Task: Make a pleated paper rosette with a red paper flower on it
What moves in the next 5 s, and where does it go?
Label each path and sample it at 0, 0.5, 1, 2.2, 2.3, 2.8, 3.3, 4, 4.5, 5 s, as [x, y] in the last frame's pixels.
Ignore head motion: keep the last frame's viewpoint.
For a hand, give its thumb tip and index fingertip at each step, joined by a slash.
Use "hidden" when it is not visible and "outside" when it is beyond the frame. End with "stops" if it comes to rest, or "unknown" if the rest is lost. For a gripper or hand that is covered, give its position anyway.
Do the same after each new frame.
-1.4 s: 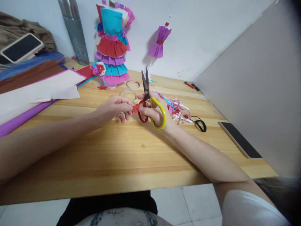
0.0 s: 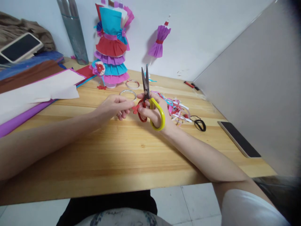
red and yellow handled scissors: [148, 102] [149, 101] [142, 113] [142, 103] [143, 102] [142, 105] stops
small red paper flower: [135, 109] [135, 110] [127, 93] [124, 87] [125, 86] [125, 88] [124, 90] [125, 91] [123, 90] [124, 89]
left hand: [134, 104]/[132, 112] [133, 112]/[130, 115] [128, 97]/[124, 100] [125, 88]/[122, 93] [126, 88]/[122, 93] [126, 90]/[122, 95] [125, 92]/[123, 95] [125, 92]/[122, 96] [125, 90]/[120, 94] [125, 89]/[122, 94]
right hand: [135, 109]/[139, 98] [141, 104]/[139, 100] [142, 111]/[133, 117] [144, 106]/[131, 112] [143, 105]/[132, 110] [134, 111]/[133, 115] [133, 113]/[134, 117] [133, 113]/[135, 118] [134, 113]/[134, 119] [135, 112]/[132, 116]

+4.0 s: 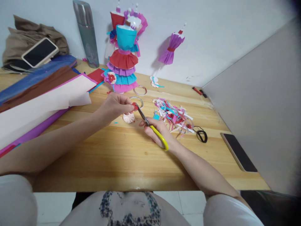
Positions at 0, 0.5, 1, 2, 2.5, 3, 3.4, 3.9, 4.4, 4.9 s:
red and yellow handled scissors: [150, 126] [150, 126] [149, 127] [148, 126] [149, 126] [151, 123] [157, 129] [157, 136] stops
small red paper flower: [135, 107] [134, 106] [135, 105] [135, 105] [135, 104] [134, 103] [131, 100] [133, 106] [137, 109] [135, 109]
left hand: [135, 108]/[133, 111] [135, 106]/[131, 109] [136, 105]/[133, 109] [137, 105]/[134, 111] [136, 105]/[134, 110] [135, 104]/[134, 108] [134, 101]/[131, 105] [136, 107]/[132, 111] [137, 111]/[134, 113] [136, 110]/[134, 113]
right hand: [141, 128]/[142, 130] [142, 129]/[141, 130] [143, 128]/[139, 127] [140, 127]/[139, 128] [142, 125]/[138, 126] [145, 120]/[144, 122] [151, 130]/[158, 129] [160, 135]/[156, 131] [138, 111]/[137, 111] [134, 109]/[137, 112]

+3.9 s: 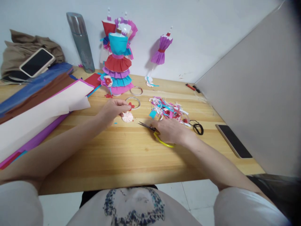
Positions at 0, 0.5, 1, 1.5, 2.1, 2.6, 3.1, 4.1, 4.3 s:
small red paper flower: [131, 106] [134, 108] [132, 108] [132, 108] [129, 116] stops
left hand: [133, 107]/[130, 111] [135, 110]/[132, 112] [134, 110]/[132, 112] [131, 105]/[129, 111] [126, 117]/[124, 119] [126, 116]/[123, 119] unknown
right hand: [159, 132]/[154, 129] [135, 110]/[134, 111] [132, 109]/[135, 111] [134, 108]/[136, 110] [131, 117]/[131, 118] stops

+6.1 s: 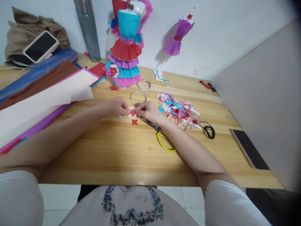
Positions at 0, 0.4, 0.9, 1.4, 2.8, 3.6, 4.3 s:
left hand: [128, 114]/[123, 115] [129, 111]/[124, 114] [130, 109]/[126, 112] [130, 110]/[127, 112] [130, 111]/[127, 112] [132, 111]/[133, 112] [130, 110]/[131, 112]
right hand: [135, 113]/[137, 116] [136, 112]/[136, 116] [136, 111]/[135, 115] [135, 111]/[135, 115] [135, 113]/[136, 112] [135, 110]/[137, 110] [133, 113]/[134, 111]

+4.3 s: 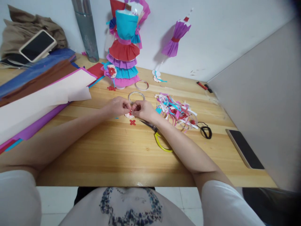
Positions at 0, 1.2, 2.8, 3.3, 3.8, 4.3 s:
small red paper flower: [133, 122] [133, 120] [135, 115] [134, 112] stops
left hand: [128, 111]/[129, 112] [128, 105]/[129, 105] [131, 103]/[129, 112] [134, 110]/[132, 114] [133, 105]/[129, 112] [132, 109]/[131, 112]
right hand: [131, 113]/[132, 112] [137, 121]/[135, 122] [140, 112]/[138, 115] [139, 111]/[136, 111] [133, 111]/[138, 113] [132, 110]/[138, 112]

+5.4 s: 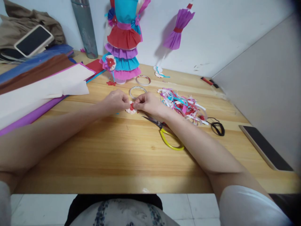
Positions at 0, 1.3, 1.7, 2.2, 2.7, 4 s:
left hand: [128, 106]/[124, 109] [131, 103]/[129, 104] [129, 103]/[128, 105] stops

